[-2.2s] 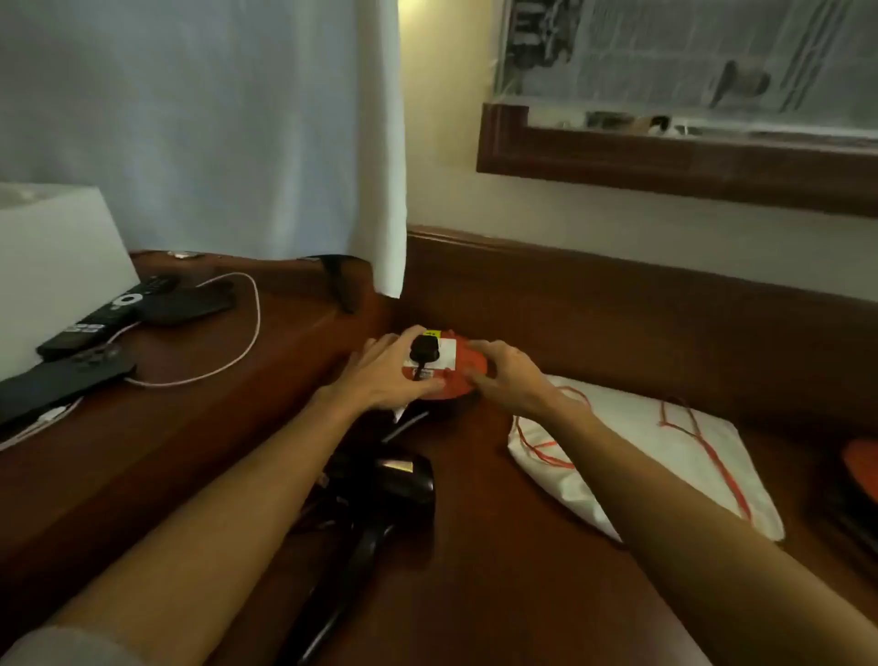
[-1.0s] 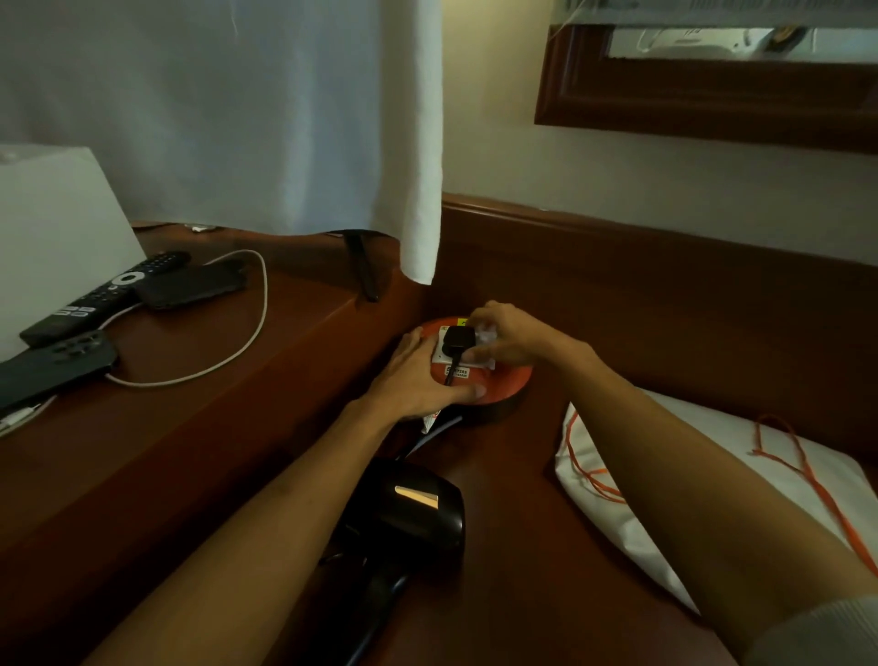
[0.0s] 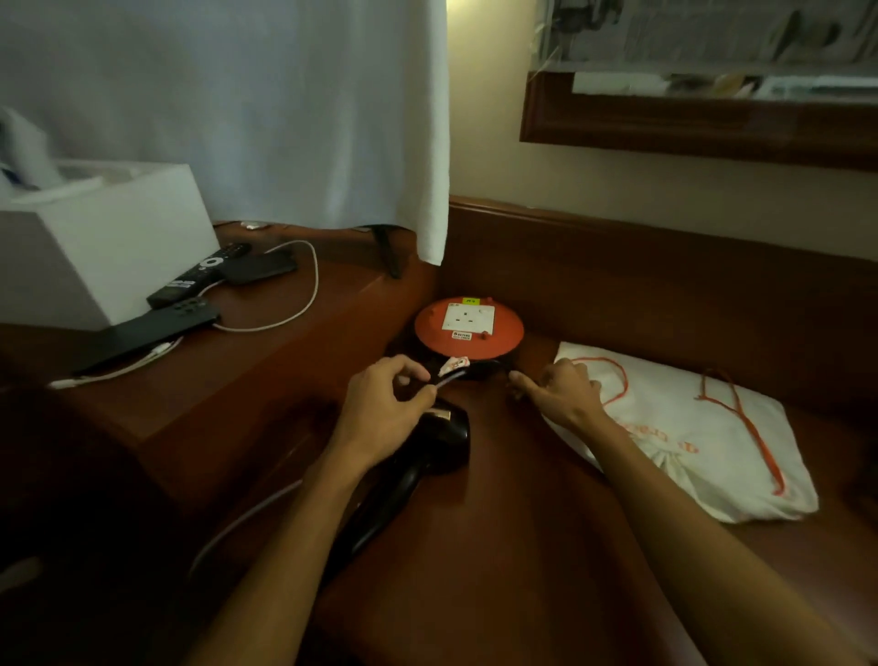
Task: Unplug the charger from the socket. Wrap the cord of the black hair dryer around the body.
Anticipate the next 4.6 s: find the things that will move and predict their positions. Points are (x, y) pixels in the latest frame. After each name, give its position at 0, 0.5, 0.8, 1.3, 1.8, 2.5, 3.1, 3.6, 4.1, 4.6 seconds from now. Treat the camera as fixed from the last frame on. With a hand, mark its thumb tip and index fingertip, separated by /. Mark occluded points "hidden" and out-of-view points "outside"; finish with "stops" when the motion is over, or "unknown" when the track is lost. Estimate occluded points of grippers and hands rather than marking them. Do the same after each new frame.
black hair dryer: (432, 437) (416, 430) (500, 354) (574, 261) (524, 361) (510, 395) (496, 491) (505, 519) (504, 528) (493, 486)
left hand: (434, 387)/(431, 379) (420, 499)/(397, 463) (496, 445)/(476, 419) unknown
right hand: (511, 370)/(537, 401) (507, 508)/(525, 474) (501, 532)/(486, 541) (618, 477)/(539, 478) (599, 527)/(585, 487) (601, 465)/(600, 443) (639, 572)/(631, 529) (647, 562)/(630, 534) (657, 543)/(633, 526) (519, 612)/(521, 601)

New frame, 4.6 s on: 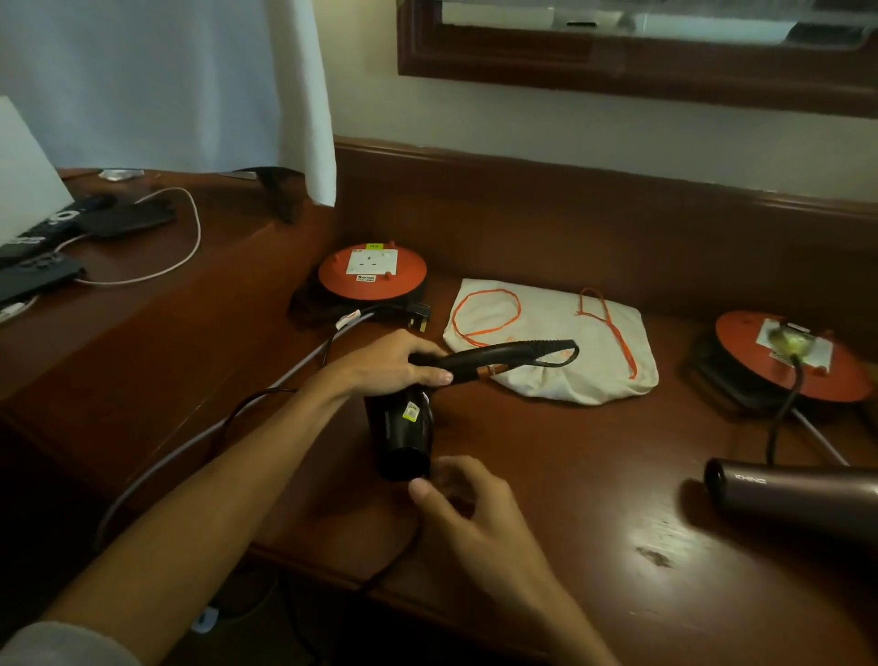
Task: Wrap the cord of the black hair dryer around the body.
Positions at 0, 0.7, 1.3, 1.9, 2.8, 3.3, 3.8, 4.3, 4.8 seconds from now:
black hair dryer: (403, 405) (384, 406) (398, 449) (388, 431) (373, 425) (383, 444) (377, 455) (374, 435) (366, 462)
left hand: (450, 378)/(455, 372) (407, 376)/(425, 358) (447, 438)/(453, 389) (442, 405)/(455, 384) (394, 394)/(409, 364) (425, 413)/(444, 366) (421, 420)/(437, 379) (406, 399)/(424, 375) (394, 433)/(414, 401)
right hand: (417, 484)/(422, 480) (498, 439)/(511, 450) (481, 373)/(510, 381) (472, 464)/(472, 467) (460, 379)/(458, 379) (407, 340)/(431, 358) (495, 363)/(538, 369) (467, 489)/(433, 473) (453, 412)/(483, 416)

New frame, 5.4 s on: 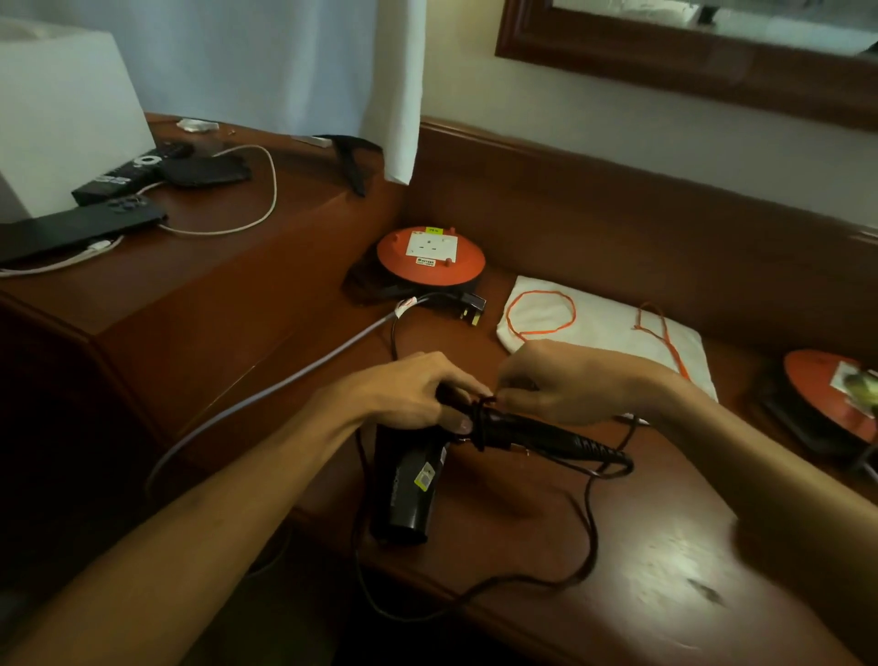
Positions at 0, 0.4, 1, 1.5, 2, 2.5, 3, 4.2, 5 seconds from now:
black hair dryer: (416, 448) (416, 445) (417, 449) (417, 452) (418, 453) (415, 441) (415, 450) (412, 416) (369, 436)
left hand: (467, 427)/(495, 402) (461, 422)/(483, 411) (469, 423)/(500, 392) (471, 429)/(498, 407) (477, 422)/(505, 379) (450, 412)/(481, 384) (468, 429)/(493, 398) (464, 373)/(501, 347) (416, 397)/(454, 380)
right hand: (496, 393)/(510, 413) (513, 369)/(504, 390) (534, 369)/(517, 387) (542, 376)/(529, 386) (489, 417)/(487, 437) (492, 453)/(506, 471) (507, 410)/(514, 420) (553, 477)/(526, 403) (522, 512)/(497, 476)

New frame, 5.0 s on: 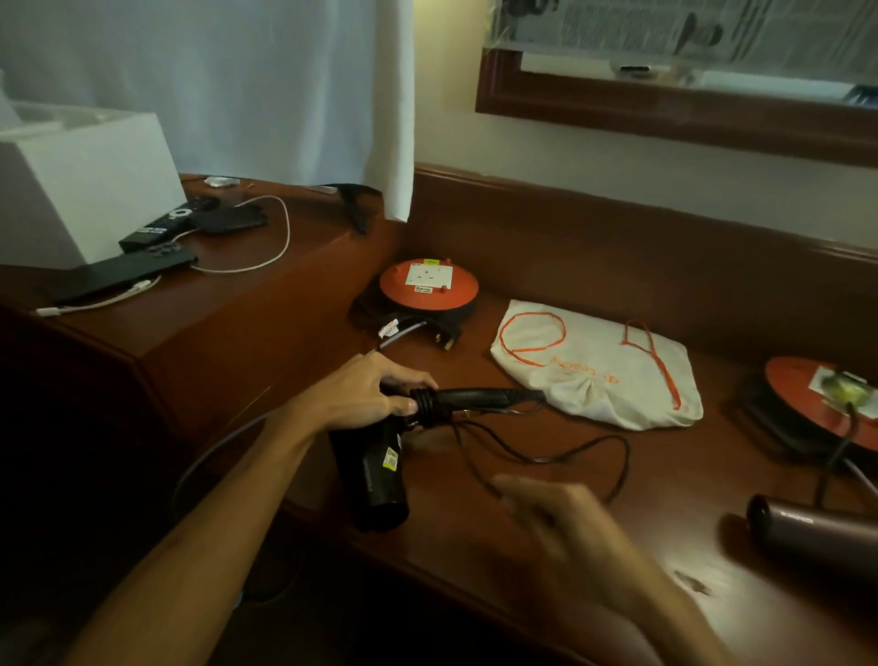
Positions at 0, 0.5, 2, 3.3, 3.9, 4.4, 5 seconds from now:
black hair dryer: (370, 442) (370, 462) (370, 471) (341, 446) (342, 451) (359, 480) (377, 507)
black power plug with cord: (444, 332) (444, 332) (444, 332) (444, 332) (444, 332) (417, 321) (409, 321)
left hand: (412, 406)/(445, 389) (404, 432)/(435, 408) (442, 412)/(443, 399) (415, 410)/(406, 385) (393, 411)/(397, 384) (426, 452)/(429, 408) (463, 477)/(448, 436)
right hand: (509, 505)/(486, 473) (495, 463)/(476, 457) (476, 482)/(462, 501) (466, 492)/(441, 429) (511, 394)/(494, 391) (463, 461)/(464, 456) (449, 427)/(456, 444)

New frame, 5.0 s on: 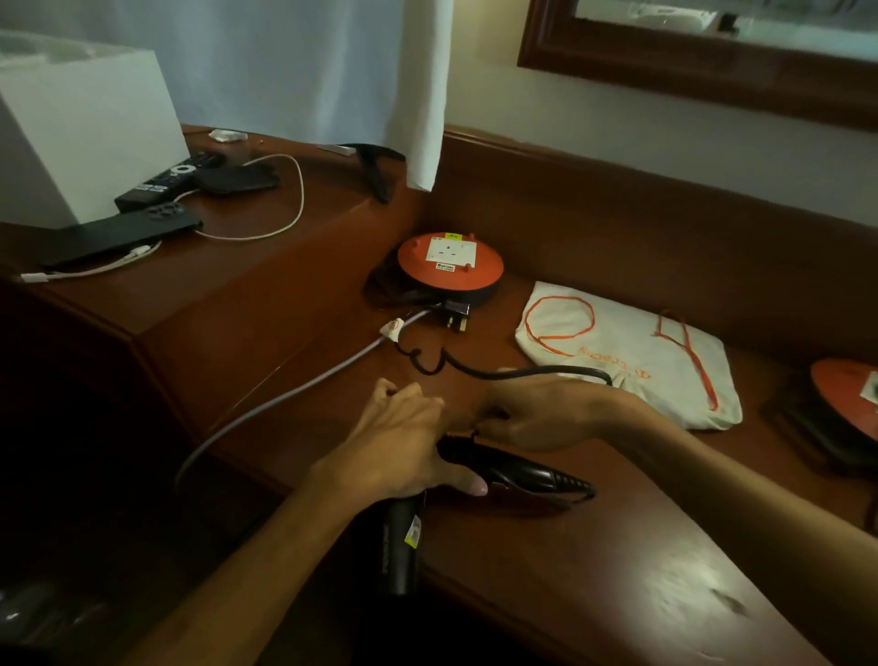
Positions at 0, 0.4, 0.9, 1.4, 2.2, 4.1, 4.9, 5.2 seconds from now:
black hair dryer: (398, 508) (396, 498) (379, 472) (362, 477) (386, 480) (352, 467) (370, 466) (369, 453)
black power plug with cord: (456, 314) (450, 321) (505, 331) (501, 314) (504, 317) (559, 322) (552, 334) (550, 334)
left hand: (495, 483)/(475, 433) (493, 467)/(488, 430) (464, 416)/(452, 389) (440, 426)/(440, 395) (443, 394)/(444, 373) (422, 412)/(416, 381) (422, 384)/(421, 341) (408, 363)/(410, 333)
right hand: (480, 426)/(486, 444) (553, 434)/(561, 453) (503, 507)/(462, 480) (478, 422)/(494, 433) (471, 410)/(466, 428) (433, 392)/(446, 392) (428, 366)/(429, 389) (438, 373)/(425, 378)

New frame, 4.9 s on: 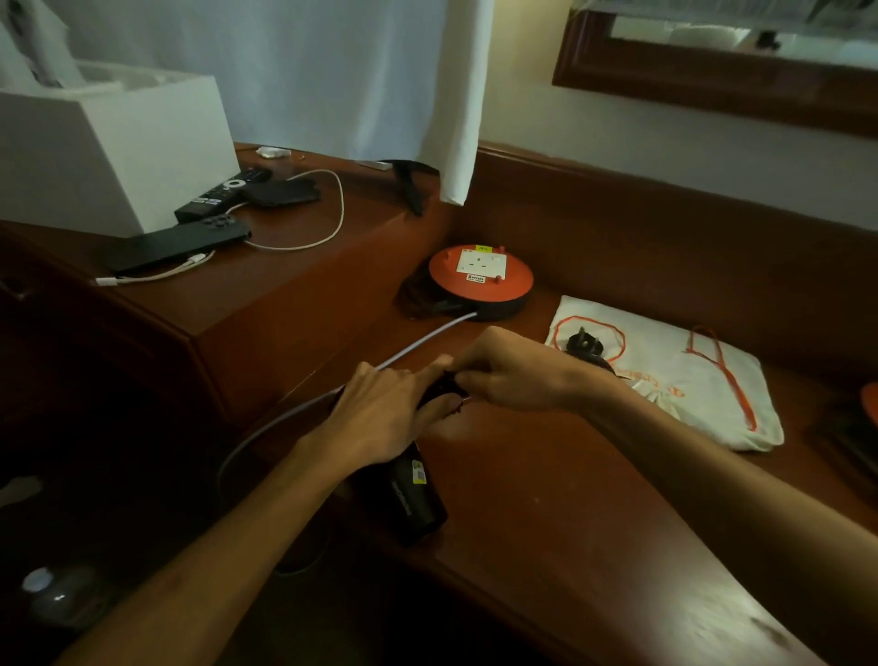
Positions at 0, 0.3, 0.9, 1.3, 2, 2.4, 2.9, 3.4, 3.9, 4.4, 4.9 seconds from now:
black hair dryer: (401, 470) (401, 456) (408, 465) (436, 480) (400, 450) (384, 447) (380, 451) (391, 458) (387, 445) (382, 445) (389, 448)
black power plug with cord: (584, 346) (582, 346) (574, 341) (564, 341) (541, 340) (531, 399) (541, 372) (541, 313) (573, 383) (559, 444) (462, 409)
left hand: (453, 391)/(453, 350) (441, 370)/(442, 342) (476, 406)/(474, 375) (527, 435)/(491, 346) (481, 394)/(478, 373) (452, 390)/(462, 369) (464, 394)/(463, 379) (469, 412)/(459, 385) (461, 373)/(454, 365) (471, 374)/(452, 363) (450, 373)/(453, 355)
right hand: (460, 374)/(460, 397) (470, 381)/(456, 385) (512, 394)/(533, 401) (489, 370)/(493, 346) (519, 422)/(488, 424) (506, 448)/(457, 398) (480, 421)/(484, 427) (460, 382)/(472, 394) (471, 388)/(469, 385) (464, 405)/(452, 392) (475, 414)/(466, 408)

